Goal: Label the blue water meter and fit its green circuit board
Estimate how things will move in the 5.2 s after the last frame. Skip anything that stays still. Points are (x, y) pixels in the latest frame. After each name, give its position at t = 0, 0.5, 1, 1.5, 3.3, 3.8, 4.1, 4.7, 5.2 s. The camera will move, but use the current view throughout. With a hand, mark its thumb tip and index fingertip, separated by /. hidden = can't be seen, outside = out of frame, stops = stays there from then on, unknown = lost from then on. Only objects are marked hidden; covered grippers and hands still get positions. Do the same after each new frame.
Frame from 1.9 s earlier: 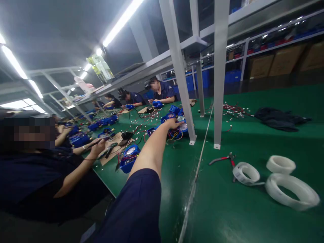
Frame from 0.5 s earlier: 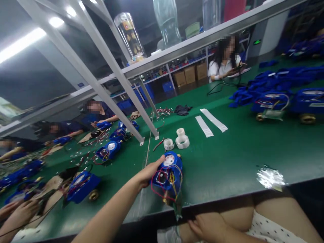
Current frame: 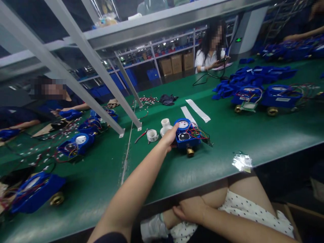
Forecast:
green circuit board: (208, 141) (205, 145) (207, 139) (213, 133) (207, 139) (208, 143) stops
left hand: (178, 122)/(182, 131) (176, 129)/(178, 133) (175, 130)/(178, 136) (175, 130)/(179, 134) (174, 130)/(177, 136) (147, 129)/(149, 128) (172, 140)/(170, 132) (166, 138)/(166, 136) (165, 126)/(164, 123)
right hand: (174, 208)/(177, 201) (190, 215)/(181, 212) (207, 144)/(201, 134) (221, 120)/(208, 132) (209, 142)/(203, 132) (211, 137)/(205, 132) (211, 132)/(204, 129) (210, 132)/(202, 130) (219, 119)/(208, 122)

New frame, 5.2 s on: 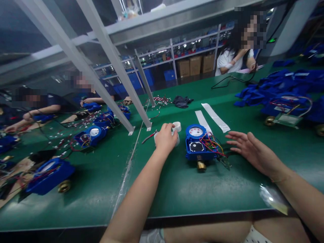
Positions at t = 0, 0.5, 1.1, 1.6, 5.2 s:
small white label roll: (176, 126) (174, 130) (229, 210) (229, 208) (167, 130)
left hand: (176, 131)/(175, 127) (183, 135)/(181, 134) (228, 217)/(228, 210) (229, 210)/(225, 203) (187, 162)/(203, 150)
right hand: (246, 132)/(230, 133) (312, 125)/(292, 122) outside/(253, 232) (257, 233)/(249, 225) unknown

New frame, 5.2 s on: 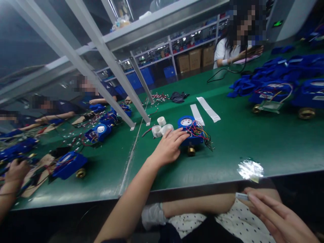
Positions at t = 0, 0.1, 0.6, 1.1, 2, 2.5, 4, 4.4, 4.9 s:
blue water meter: (190, 134) (190, 133) (201, 162) (196, 162) (197, 161) (197, 166) (186, 150) stops
green circuit board: (209, 145) (209, 145) (209, 145) (209, 145) (209, 145) (209, 145) (209, 145) (199, 171) (191, 171)
white barcode sticker: hidden (237, 198) (212, 172) (198, 161) (197, 159) (200, 166) (182, 161) stops
left hand: (177, 147)/(189, 136) (180, 144)/(189, 136) (189, 169)/(197, 156) (187, 170)/(194, 158) (187, 169)/(193, 158) (184, 175)/(194, 164) (207, 206)/(198, 182) (195, 183)/(195, 182) (185, 184)/(187, 185)

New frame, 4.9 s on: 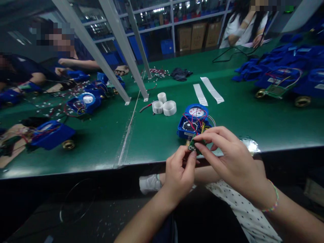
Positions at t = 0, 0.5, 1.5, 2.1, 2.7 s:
green circuit board: (194, 145) (194, 142) (191, 140) (192, 141) (217, 148)
left hand: (196, 153)/(197, 155) (191, 147)/(190, 151) (188, 145)/(185, 150) (188, 146)/(187, 151) (219, 161)/(218, 152)
right hand: (200, 145)/(195, 140) (204, 146)/(202, 145) (251, 151)/(250, 145) (243, 162)/(246, 146) (221, 122)/(210, 133)

